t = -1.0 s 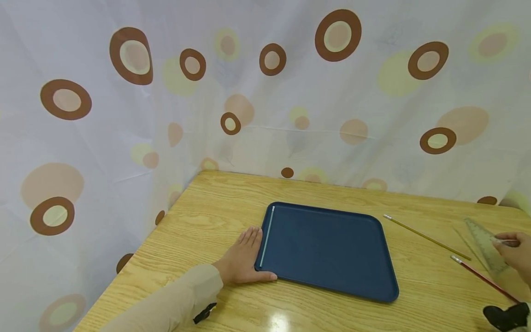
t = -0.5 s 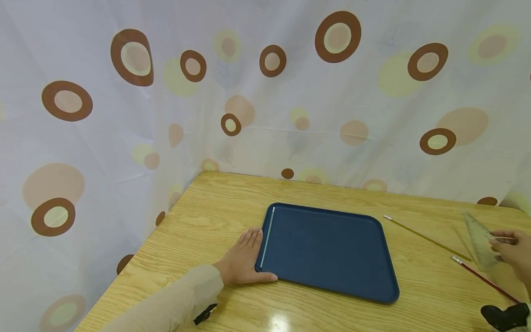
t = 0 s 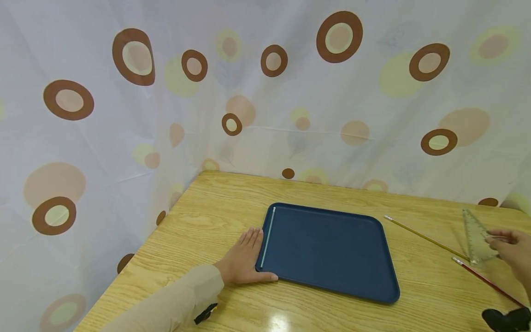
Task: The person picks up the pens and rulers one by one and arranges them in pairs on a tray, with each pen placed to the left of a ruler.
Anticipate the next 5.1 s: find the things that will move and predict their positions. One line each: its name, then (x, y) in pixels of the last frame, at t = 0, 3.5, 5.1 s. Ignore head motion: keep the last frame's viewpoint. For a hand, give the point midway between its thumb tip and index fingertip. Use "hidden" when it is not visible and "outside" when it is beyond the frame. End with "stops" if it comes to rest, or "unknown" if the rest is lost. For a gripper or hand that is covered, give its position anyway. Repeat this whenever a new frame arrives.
clear plastic triangle ruler: (477, 240) hidden (405, 242)

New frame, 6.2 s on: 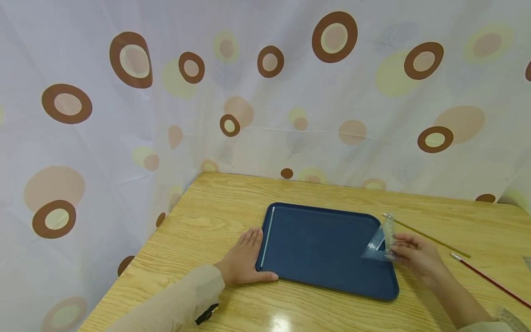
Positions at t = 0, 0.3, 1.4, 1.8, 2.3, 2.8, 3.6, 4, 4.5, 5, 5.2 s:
clear plastic triangle ruler: (380, 243) (375, 244) (357, 245) (350, 245) (344, 246) (338, 246) (329, 246) (324, 245) (318, 244) (310, 245) (307, 246)
right hand: (392, 239) (384, 238) (366, 238) (360, 239) (353, 241) (347, 240) (341, 240) (337, 239) (331, 238) (324, 238) (321, 238)

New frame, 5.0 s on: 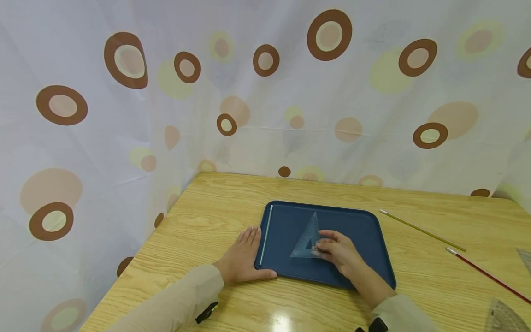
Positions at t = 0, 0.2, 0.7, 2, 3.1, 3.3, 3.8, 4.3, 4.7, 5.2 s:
clear plastic triangle ruler: (308, 243) (305, 243) (297, 242) (286, 241) (281, 243) stops
right hand: (322, 235) (319, 235) (312, 235) (300, 233) (300, 235) (301, 235) (307, 232) (315, 230) (318, 228) (323, 225)

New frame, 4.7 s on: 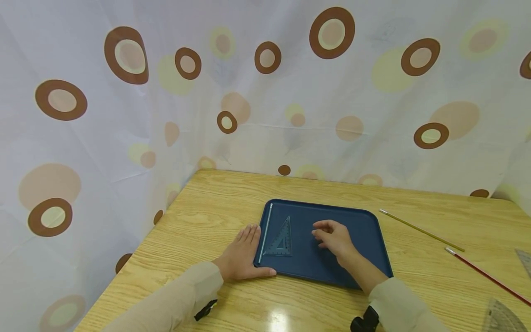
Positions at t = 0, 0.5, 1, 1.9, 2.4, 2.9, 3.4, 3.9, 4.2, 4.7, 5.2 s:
right hand: (318, 226) (323, 224) (328, 224) (339, 227) (345, 227) (352, 226) (361, 225) (372, 225) (376, 224) (386, 221) (393, 220)

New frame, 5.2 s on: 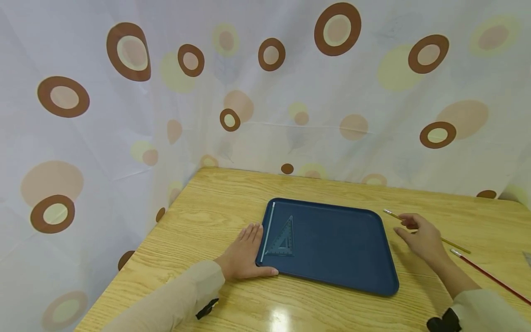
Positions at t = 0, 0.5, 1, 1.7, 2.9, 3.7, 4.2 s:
right hand: (397, 221) (407, 217) (412, 217) (418, 219) (423, 222) (422, 223) unknown

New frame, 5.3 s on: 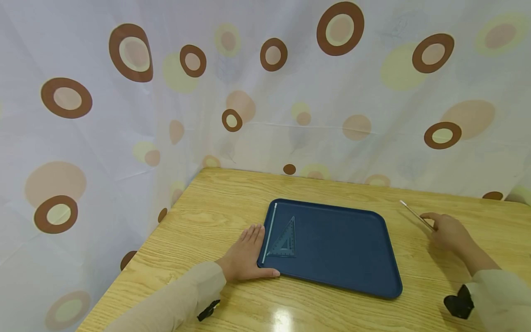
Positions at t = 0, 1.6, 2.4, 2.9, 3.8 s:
yellow pencil: (431, 229) (417, 226) (410, 229) (407, 229) (393, 230)
right hand: (428, 221) (412, 216) (404, 215) (401, 214) (386, 215)

